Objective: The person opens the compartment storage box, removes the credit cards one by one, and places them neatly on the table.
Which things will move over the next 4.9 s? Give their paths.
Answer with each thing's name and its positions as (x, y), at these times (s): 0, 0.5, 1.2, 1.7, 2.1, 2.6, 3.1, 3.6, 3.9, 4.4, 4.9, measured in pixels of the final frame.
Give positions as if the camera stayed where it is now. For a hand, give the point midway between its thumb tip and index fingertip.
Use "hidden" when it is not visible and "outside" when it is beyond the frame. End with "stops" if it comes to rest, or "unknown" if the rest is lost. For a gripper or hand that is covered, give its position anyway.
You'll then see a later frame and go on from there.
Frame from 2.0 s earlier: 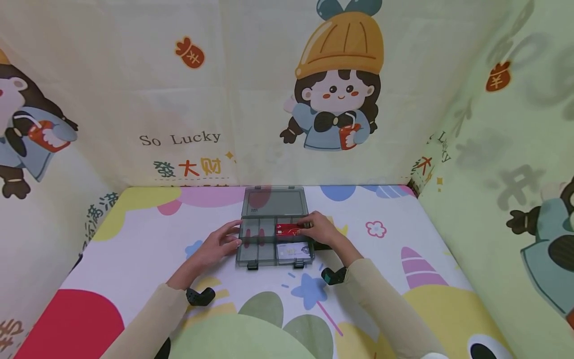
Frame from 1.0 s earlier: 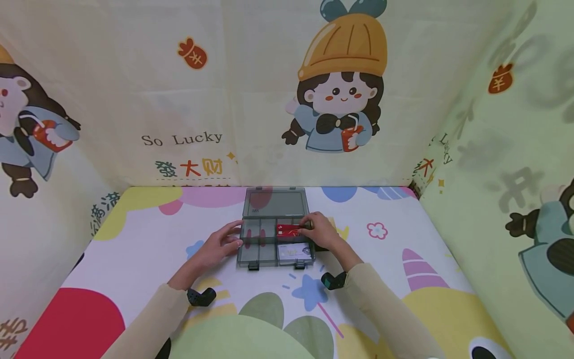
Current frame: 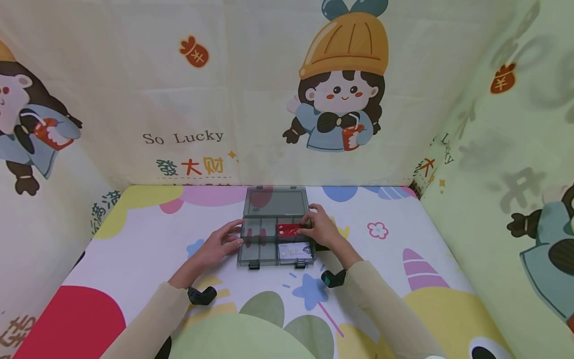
red VIP card: (291, 230) (291, 230) (292, 230) (291, 229) (294, 229) (295, 229) (296, 228) (295, 225) (295, 223) (295, 221) (299, 217)
right hand: (299, 231) (298, 230) (298, 231) (299, 230) (301, 229) (305, 228) (306, 227) (305, 223) (305, 221) (304, 220) (311, 216)

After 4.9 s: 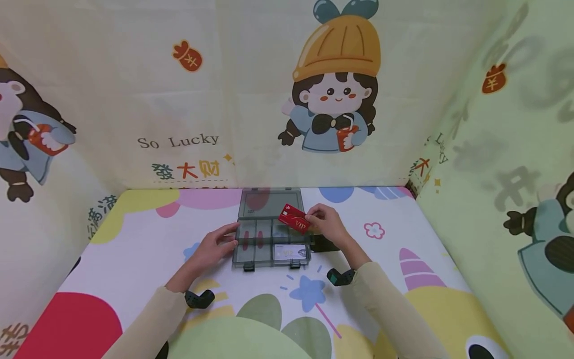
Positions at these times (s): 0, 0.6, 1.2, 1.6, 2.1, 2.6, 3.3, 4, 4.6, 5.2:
red VIP card: (295, 218) (309, 222) (315, 225) (320, 226) (326, 231) (330, 238) (329, 246) (328, 254) (328, 260) (330, 264)
right hand: (307, 218) (318, 217) (325, 218) (329, 219) (334, 222) (337, 229) (336, 235) (334, 246) (334, 253) (331, 257)

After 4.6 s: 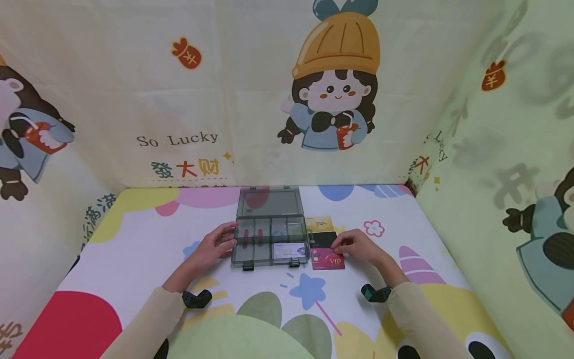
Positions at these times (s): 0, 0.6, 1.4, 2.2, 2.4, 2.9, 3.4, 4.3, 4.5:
right hand: (333, 251) (331, 255) (334, 248) (343, 261) (343, 261) (342, 260) (342, 254) (323, 244) (317, 241)

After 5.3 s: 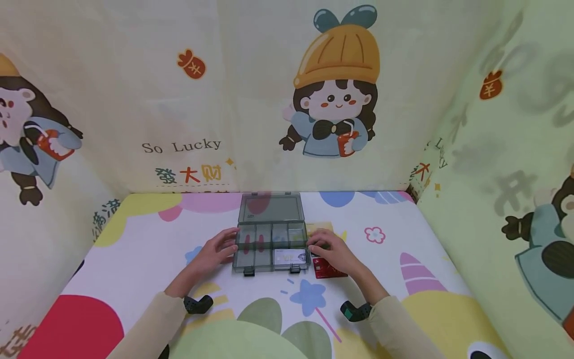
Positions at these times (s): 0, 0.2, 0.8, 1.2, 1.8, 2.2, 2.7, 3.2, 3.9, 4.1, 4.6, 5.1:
right hand: (308, 247) (308, 247) (303, 249) (300, 251) (298, 255) stops

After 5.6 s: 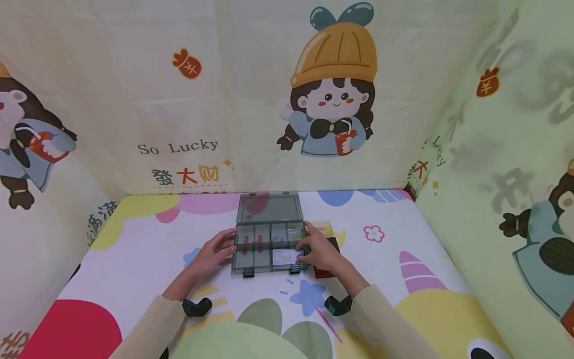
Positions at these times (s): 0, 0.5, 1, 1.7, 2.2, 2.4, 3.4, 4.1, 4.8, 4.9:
silver-white card: (289, 256) (289, 256) (288, 256) (288, 257) (288, 257) (288, 257) (297, 248) (309, 247) (318, 248) (318, 248)
right hand: (295, 260) (295, 253) (297, 255) (298, 256) (297, 255) (298, 252) (306, 240) (317, 239) (327, 239) (329, 239)

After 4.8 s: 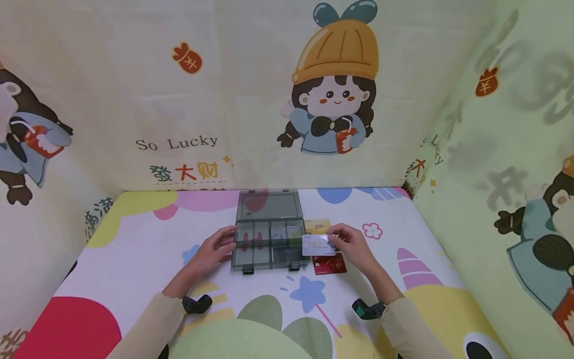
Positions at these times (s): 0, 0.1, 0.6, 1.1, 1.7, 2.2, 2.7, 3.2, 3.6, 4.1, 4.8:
silver-white card: (318, 245) (319, 245) (324, 243) (329, 243) (334, 244) (338, 243) (341, 243) (346, 243) (347, 242) (349, 241) (353, 241)
right hand: (328, 236) (329, 236) (333, 234) (338, 235) (343, 234) (348, 234) (352, 234) (357, 235) (358, 235) (361, 233) (363, 232)

